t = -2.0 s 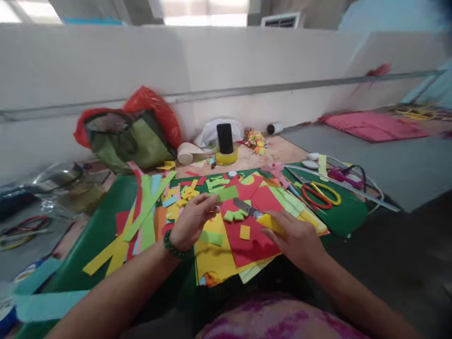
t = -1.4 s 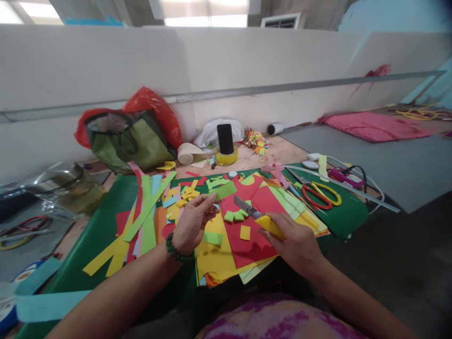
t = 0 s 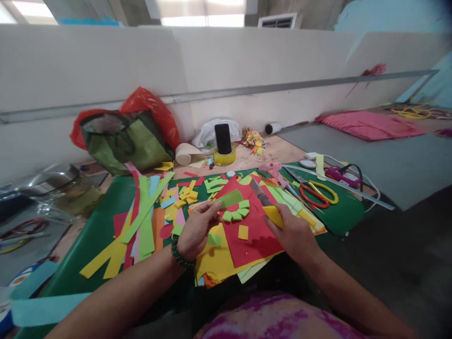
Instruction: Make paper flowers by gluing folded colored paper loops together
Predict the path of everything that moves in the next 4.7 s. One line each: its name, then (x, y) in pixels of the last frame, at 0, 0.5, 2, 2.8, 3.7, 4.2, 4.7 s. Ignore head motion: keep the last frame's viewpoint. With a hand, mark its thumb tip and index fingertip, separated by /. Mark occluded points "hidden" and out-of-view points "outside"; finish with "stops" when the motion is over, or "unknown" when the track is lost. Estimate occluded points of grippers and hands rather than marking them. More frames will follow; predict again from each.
yellow utility knife: (270, 211) (281, 197) (293, 206) stops
pink hot glue gun: (274, 171) (274, 171) (274, 171) (282, 163) (290, 215) (282, 215) (275, 215)
short green paper piece: (230, 199) (229, 204) (240, 230) (249, 228) stops
left hand: (227, 203)/(222, 209) (225, 200)/(215, 208) (244, 232)/(239, 242) (247, 235)/(247, 233) (251, 234)/(250, 241) stops
right hand: (265, 213)/(270, 209) (281, 202)/(289, 201) (259, 224)/(257, 219) (277, 170)/(280, 171) (285, 229)/(268, 224) unknown

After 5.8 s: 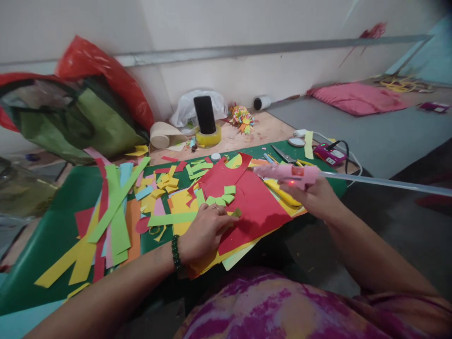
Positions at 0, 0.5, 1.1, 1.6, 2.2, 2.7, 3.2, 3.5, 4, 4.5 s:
pink hot glue gun: (291, 174) (269, 156) stops
short green paper piece: (237, 214) (220, 206) (226, 206) (229, 207) (231, 209) (232, 214) (233, 217) (230, 219) (222, 214) (246, 197)
left hand: (235, 224)/(239, 226) (223, 210)/(217, 211) (226, 205)/(220, 215) (230, 210)/(227, 217) (232, 215)/(230, 222) (235, 218)/(235, 222) (236, 221)/(234, 223) (236, 225)/(232, 228) (224, 219)/(221, 217) (204, 197)/(203, 197)
right hand: (276, 182)/(267, 178) (263, 162)/(271, 172) (249, 212)/(240, 211) (232, 213)/(236, 216) (231, 210)/(241, 209) (231, 210)/(242, 206) (230, 213)/(242, 208) (230, 218)/(236, 215) (235, 212)/(237, 205) (247, 197)/(248, 185)

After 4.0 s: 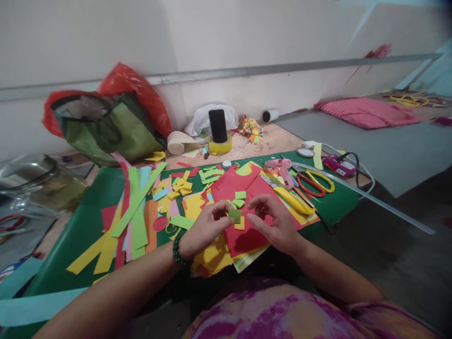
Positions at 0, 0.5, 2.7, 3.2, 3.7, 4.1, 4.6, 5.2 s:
pink hot glue gun: (280, 167) (280, 167) (275, 225) (272, 230) (273, 233) (309, 184) (280, 163) (282, 164)
short green paper piece: (235, 216) (257, 201) (252, 209) stops
short green paper piece: hidden (225, 215) (239, 233) (240, 232) (240, 232) (239, 232) (233, 229) (241, 216)
left hand: (238, 219)/(234, 219) (218, 199)/(217, 199) (231, 230)/(231, 230) (231, 229)/(230, 230) (232, 230)/(231, 230) (231, 230)/(233, 230) (237, 228)/(230, 231) (240, 210)/(231, 216)
right hand: (248, 214)/(250, 208) (259, 201)/(260, 190) (279, 242)/(288, 253) (276, 246)/(274, 233) (277, 248)/(266, 242) (297, 196)/(294, 198) (276, 168)/(283, 177) (265, 220)/(260, 217)

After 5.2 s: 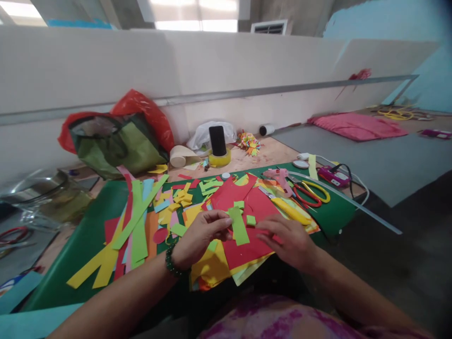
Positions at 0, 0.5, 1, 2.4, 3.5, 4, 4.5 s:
pink hot glue gun: (278, 176) (278, 176) (278, 176) (278, 176) (278, 176) (278, 176) (296, 164)
short green paper piece: (239, 227) (241, 228) (243, 230) (246, 232) (251, 219) (251, 223) (251, 223)
left hand: (237, 221)/(230, 227) (246, 231)/(238, 233) (247, 233)/(240, 237) (248, 241)/(241, 234) (208, 203)/(204, 201) (245, 230)/(236, 213) (235, 233)/(230, 202)
right hand: (262, 231)/(257, 228) (244, 228)/(250, 233) (242, 226)/(253, 228) (245, 229)/(252, 219) (252, 223)/(252, 224) (285, 189)/(294, 190) (283, 173)/(283, 168)

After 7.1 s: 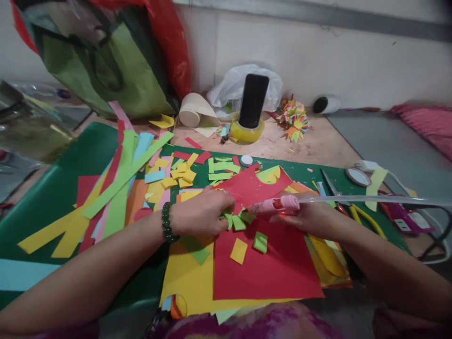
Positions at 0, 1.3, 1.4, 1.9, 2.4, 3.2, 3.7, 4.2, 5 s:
pink hot glue gun: (277, 205) (314, 169) stops
short green paper piece: (261, 242) (261, 242) (261, 242) (261, 242) (277, 235) (246, 205) stops
right hand: (267, 213)/(256, 209) (298, 178)/(313, 192) (302, 179)/(316, 190) (312, 205)/(323, 213) (277, 239)/(266, 231) (242, 200)/(245, 200) (244, 199)/(247, 201) (246, 200)/(246, 201) (252, 206)/(242, 207)

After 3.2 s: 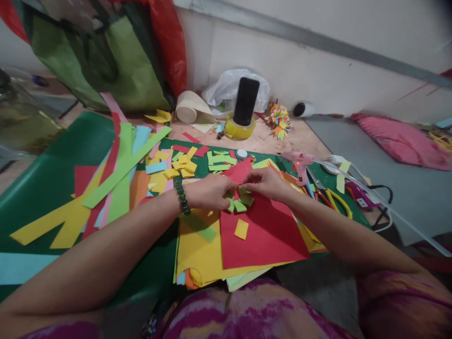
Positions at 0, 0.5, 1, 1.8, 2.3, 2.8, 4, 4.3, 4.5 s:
left hand: (225, 203)/(231, 204) (222, 201)/(233, 202) (223, 200)/(233, 200) (224, 201)/(233, 202) (224, 201)/(232, 203) (222, 200)/(234, 198) (221, 180)/(231, 178) (227, 189)/(230, 186) (230, 189)/(236, 186)
right hand: (241, 187)/(244, 187) (242, 187)/(245, 189) (244, 188)/(244, 189) (250, 192)/(240, 195) (250, 191)/(239, 195) (251, 191)/(243, 194) (261, 194)/(260, 196) (295, 172)/(303, 183) (289, 172)/(296, 177)

